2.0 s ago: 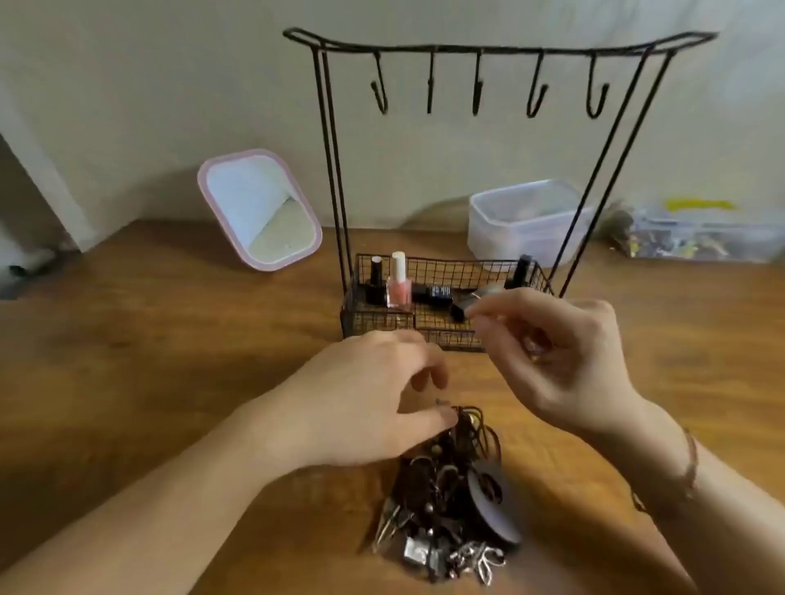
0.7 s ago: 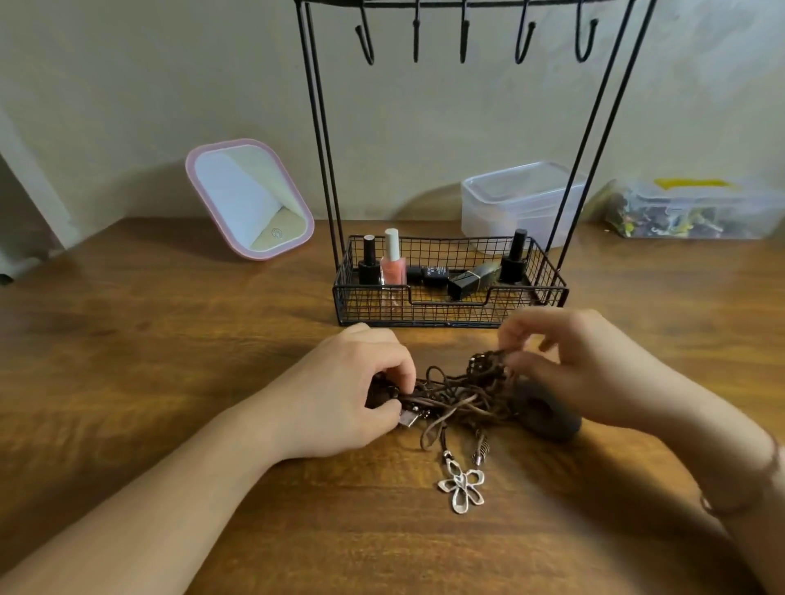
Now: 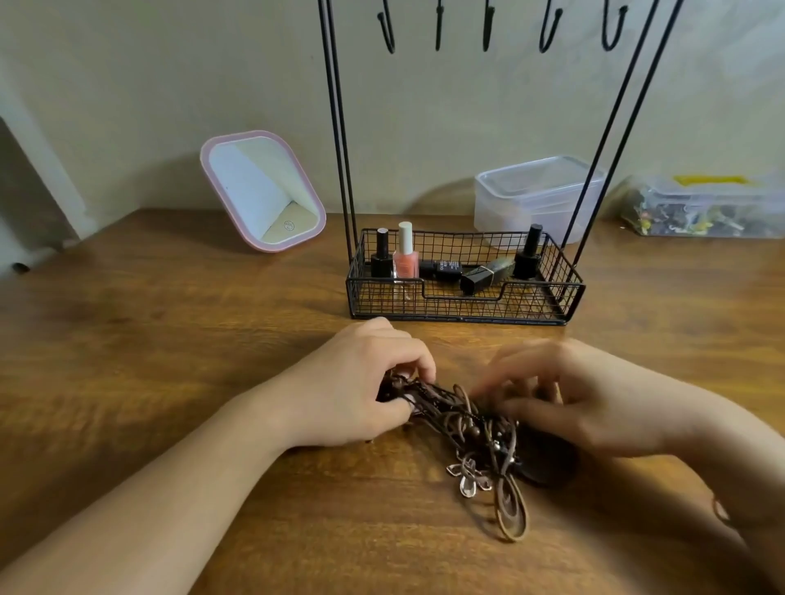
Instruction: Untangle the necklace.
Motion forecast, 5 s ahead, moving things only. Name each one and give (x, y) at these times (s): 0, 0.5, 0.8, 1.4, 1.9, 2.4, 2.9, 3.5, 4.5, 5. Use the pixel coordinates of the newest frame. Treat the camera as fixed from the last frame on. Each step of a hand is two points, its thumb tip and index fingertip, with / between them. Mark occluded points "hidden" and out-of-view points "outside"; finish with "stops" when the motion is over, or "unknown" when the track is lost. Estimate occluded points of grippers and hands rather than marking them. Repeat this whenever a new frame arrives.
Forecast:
tangled bunch of cord necklaces with pendants: (472, 436) (463, 408) (480, 420) (474, 426) (465, 392) (457, 436) (451, 416) (437, 393) (458, 400) (409, 384)
left hand: (419, 399)/(440, 388) (397, 386)/(438, 370) (455, 390)/(465, 379) (450, 387)/(447, 388) (409, 332)/(416, 305) (405, 244)/(459, 293) (454, 348)/(460, 330) (409, 295)/(416, 329) (389, 326)/(408, 318) (380, 307)/(390, 285)
right hand: (502, 411)/(464, 402) (541, 403)/(542, 404) (486, 376)/(478, 377) (463, 406)/(458, 384) (519, 303)/(510, 321) (424, 375)/(412, 358) (506, 293)/(485, 296) (520, 338)/(492, 289) (570, 348)/(576, 342) (425, 390)/(415, 319)

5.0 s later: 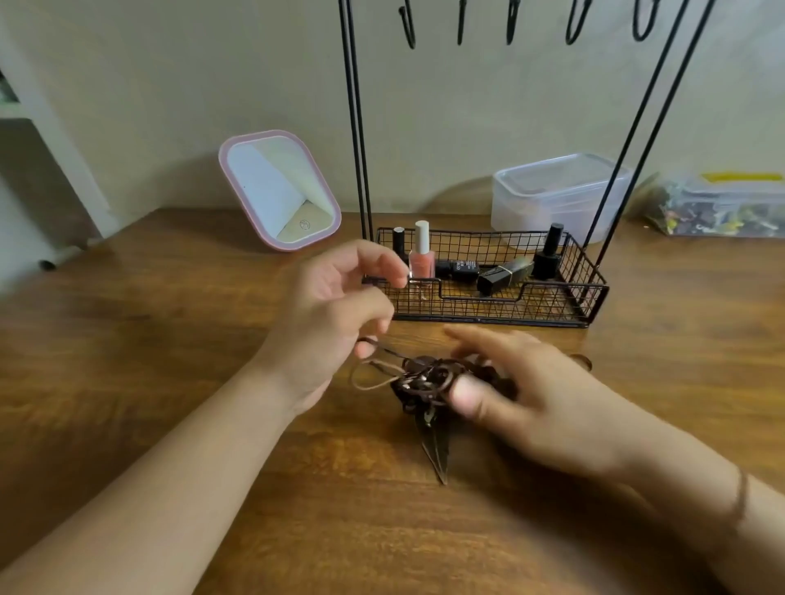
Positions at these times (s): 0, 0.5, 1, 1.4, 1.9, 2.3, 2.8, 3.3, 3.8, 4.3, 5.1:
tangled bunch of cord necklaces with pendants: (427, 386) (442, 430) (437, 430) (427, 428) (438, 418) (432, 419) (436, 428) (429, 419) (426, 419) (423, 415) (434, 419)
left hand: (398, 307)/(408, 285) (420, 418)/(450, 381) (393, 377)/(438, 386) (370, 358)/(418, 381) (438, 357)/(448, 333) (439, 336)/(447, 319) (461, 315)/(457, 343) (418, 283)/(421, 315) (425, 286)/(418, 325) (395, 273)/(402, 306) (424, 298)/(429, 331)
right hand: (444, 393)/(432, 319) (456, 393)/(453, 391) (465, 388)/(458, 342) (473, 385)/(475, 388) (541, 290)/(535, 290) (484, 399)/(480, 400) (463, 360)/(447, 342) (484, 376)/(475, 386) (489, 345)/(485, 349) (480, 400)/(452, 348) (485, 364)/(464, 372)

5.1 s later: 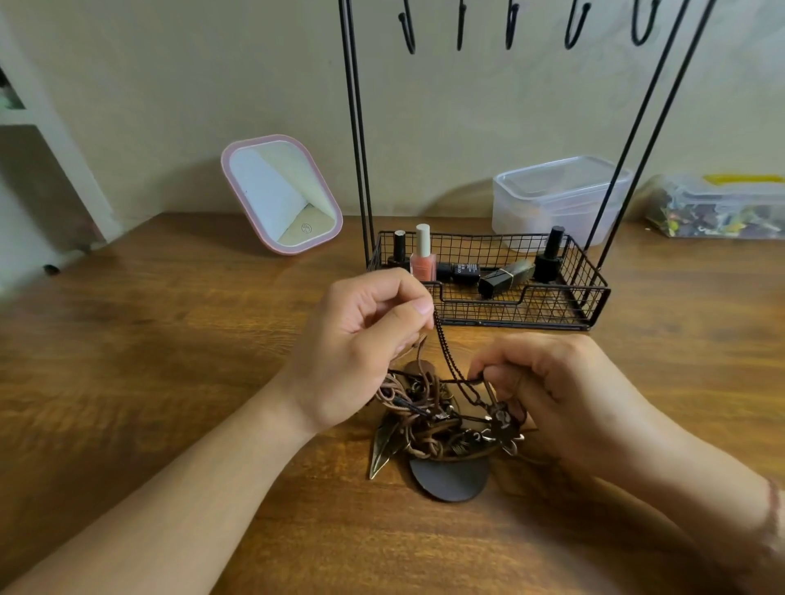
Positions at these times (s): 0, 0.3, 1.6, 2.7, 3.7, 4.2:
tangled bunch of cord necklaces with pendants: (435, 423) (439, 425) (432, 425) (438, 406) (421, 414) (435, 402)
left hand: (425, 301)/(430, 335) (436, 309)/(436, 341) (452, 318)/(469, 317) (427, 326)/(445, 325) (420, 336)/(435, 338) (433, 382)/(443, 332)
right hand: (487, 367)/(466, 376) (490, 352)/(480, 378) (459, 345)/(450, 360) (546, 323)/(551, 349) (540, 306)/(548, 361) (523, 399)/(521, 392)

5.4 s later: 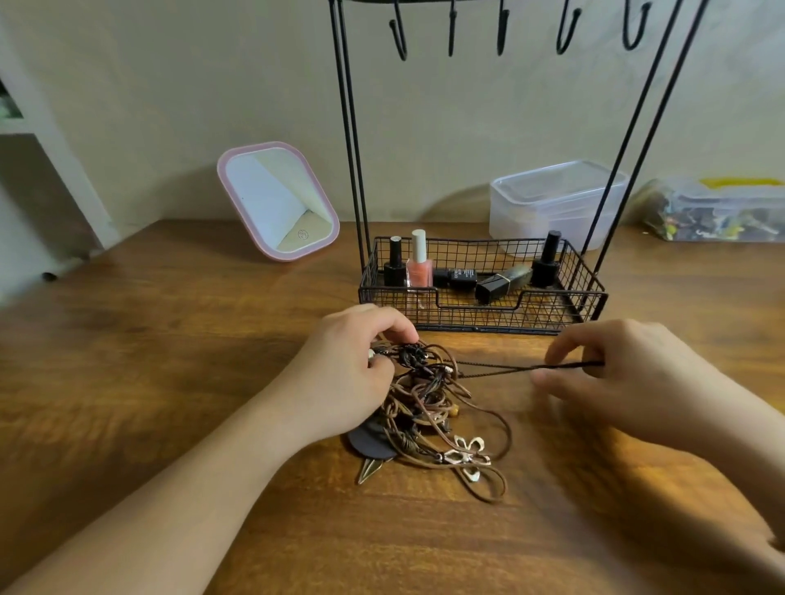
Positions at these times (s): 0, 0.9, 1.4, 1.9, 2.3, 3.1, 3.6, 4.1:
tangled bunch of cord necklaces with pendants: (420, 407) (437, 435) (443, 435) (451, 409) (456, 390) (461, 376) (450, 377) (469, 375)
left hand: (386, 352)/(425, 337) (444, 378)/(439, 384) (445, 356)/(433, 399) (425, 332)/(440, 358) (412, 305)/(439, 330) (397, 302)/(364, 279) (334, 298)/(328, 268) (356, 293)/(362, 289)
right hand: (523, 370)/(542, 368) (487, 394)/(480, 395) (480, 385)/(472, 390) (568, 350)/(546, 360) (614, 333)/(603, 355) (679, 234)/(669, 285) (621, 297)/(646, 357) (514, 333)/(549, 251)

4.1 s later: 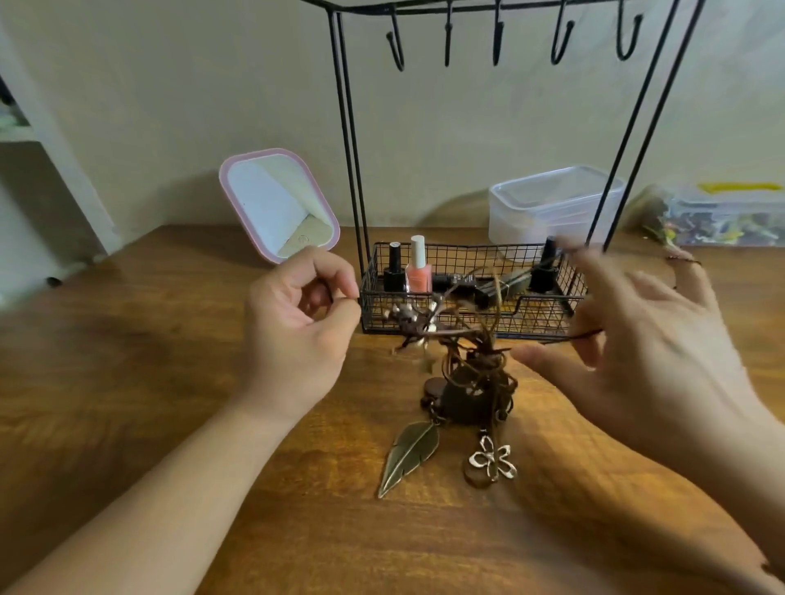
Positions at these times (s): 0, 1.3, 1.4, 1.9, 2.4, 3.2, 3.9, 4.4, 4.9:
tangled bunch of cord necklaces with pendants: (466, 380) (472, 407) (472, 408) (461, 398) (469, 405) (476, 416) (486, 424) (464, 406) (466, 412)
left hand: (354, 299)/(360, 295) (465, 360)/(472, 337) (465, 371)/(479, 342) (434, 340)/(447, 324) (440, 375)/(464, 364) (452, 394)/(475, 398) (477, 400)/(483, 361) (449, 385)/(460, 381) (445, 368)/(447, 361)
right hand: (511, 339)/(545, 257) (516, 321)/(480, 331) (515, 328)/(478, 340) (502, 335)/(488, 336) (494, 348)/(484, 348) (511, 338)/(499, 328) (522, 353)/(524, 339) unknown

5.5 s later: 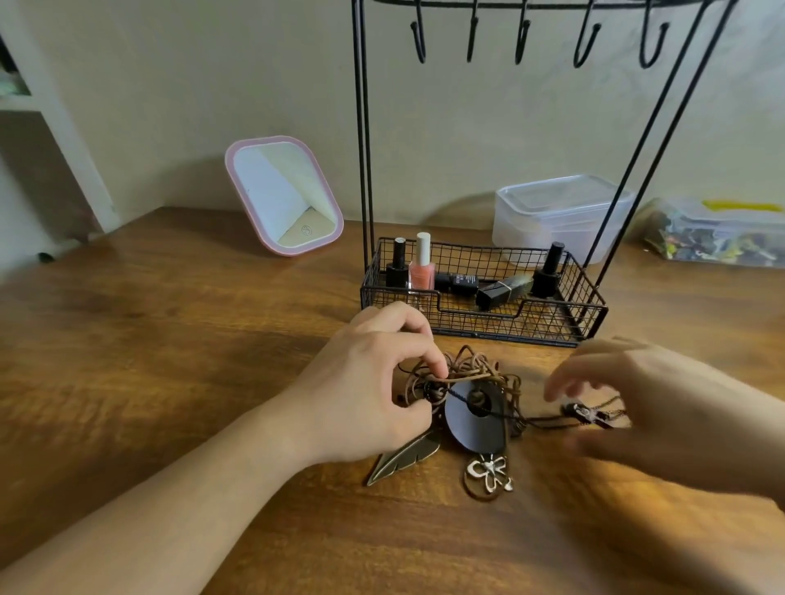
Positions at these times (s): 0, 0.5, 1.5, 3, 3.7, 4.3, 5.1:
tangled bunch of cord necklaces with pendants: (464, 407) (454, 408) (466, 391) (455, 407) (453, 417) (447, 419) (436, 398)
left hand: (435, 403)/(451, 380) (455, 415)/(440, 404) (367, 284)/(374, 301) (465, 352)/(461, 371) (478, 381)/(474, 372) (465, 365)/(455, 371) (422, 327)/(429, 336)
right hand: (548, 438)/(541, 405) (472, 400)/(464, 400) (585, 314)/(572, 330) (497, 378)/(497, 390) (503, 366)/(482, 372) (492, 377)/(486, 391) (543, 324)/(522, 340)

